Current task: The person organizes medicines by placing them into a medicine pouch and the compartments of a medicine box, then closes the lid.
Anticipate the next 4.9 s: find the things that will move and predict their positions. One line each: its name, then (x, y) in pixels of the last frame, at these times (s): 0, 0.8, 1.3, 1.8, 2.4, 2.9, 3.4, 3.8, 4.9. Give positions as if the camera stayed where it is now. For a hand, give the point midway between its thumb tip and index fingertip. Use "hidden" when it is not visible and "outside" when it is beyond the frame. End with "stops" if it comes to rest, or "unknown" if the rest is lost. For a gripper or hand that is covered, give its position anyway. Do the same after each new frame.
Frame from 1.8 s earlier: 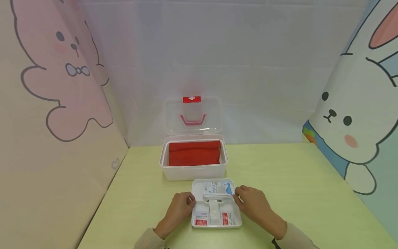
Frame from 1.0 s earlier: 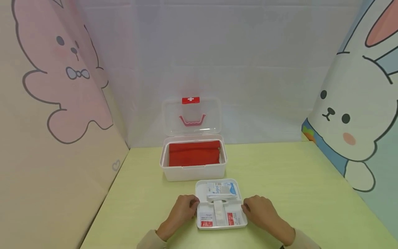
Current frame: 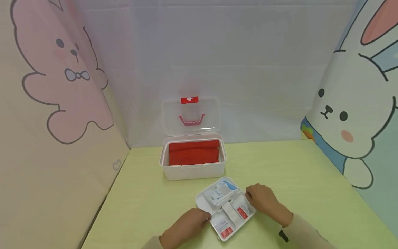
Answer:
white compartment tray with medicine packets: (225, 207) (224, 208) (224, 206) (226, 207) (226, 206) (226, 206) (226, 206) (227, 206) (213, 179)
left hand: (209, 222) (216, 233) (225, 237) (231, 232) (205, 201) (202, 204) (202, 204) (202, 206) (187, 176)
right hand: (247, 198) (236, 186) (230, 184) (227, 183) (238, 186) (250, 201) (246, 203) (247, 200) (236, 168)

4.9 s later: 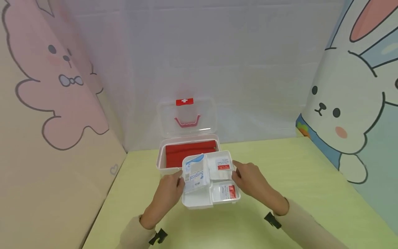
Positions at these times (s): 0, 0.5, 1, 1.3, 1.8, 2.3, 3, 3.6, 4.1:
white compartment tray with medicine packets: (210, 179) (194, 158) (186, 146) (182, 144) (178, 146) (177, 149) (178, 151) stops
left hand: (183, 177) (169, 156) (161, 144) (159, 140) (157, 142) (156, 145) (158, 150) stops
right hand: (232, 168) (216, 150) (206, 139) (201, 136) (196, 139) (195, 143) (196, 148) stops

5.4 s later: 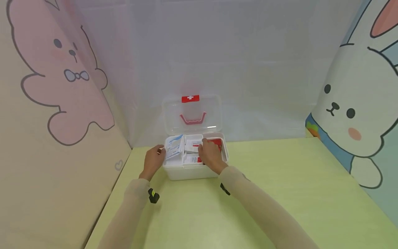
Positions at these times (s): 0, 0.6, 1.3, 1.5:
right hand: (201, 144) (220, 134) (223, 140) (226, 140)

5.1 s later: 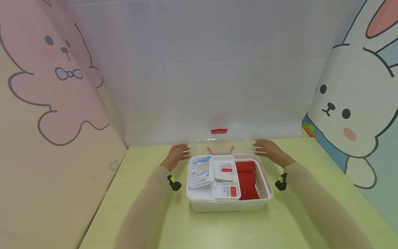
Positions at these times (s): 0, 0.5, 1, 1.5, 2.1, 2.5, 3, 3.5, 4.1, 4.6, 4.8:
left hand: (187, 145) (191, 143) (191, 136) (187, 128) (185, 124) (185, 126) (184, 129) (185, 132) (184, 140) (185, 150) (187, 156)
right hand: (255, 143) (250, 141) (250, 134) (253, 127) (256, 125) (259, 126) (263, 129) (252, 140) (236, 153) (239, 169) (241, 177)

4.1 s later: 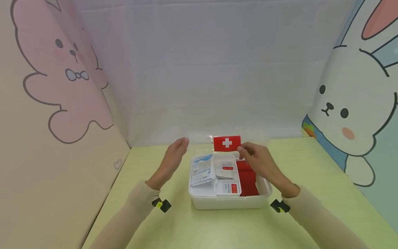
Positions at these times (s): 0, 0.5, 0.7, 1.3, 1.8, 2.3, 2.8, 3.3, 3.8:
left hand: (186, 139) (188, 148) (190, 154) (193, 172) (195, 185) (196, 188) (196, 187) (196, 188) (193, 185)
right hand: (237, 151) (240, 165) (241, 173) (242, 196) (242, 207) (242, 208) (267, 184) (264, 182) (260, 179)

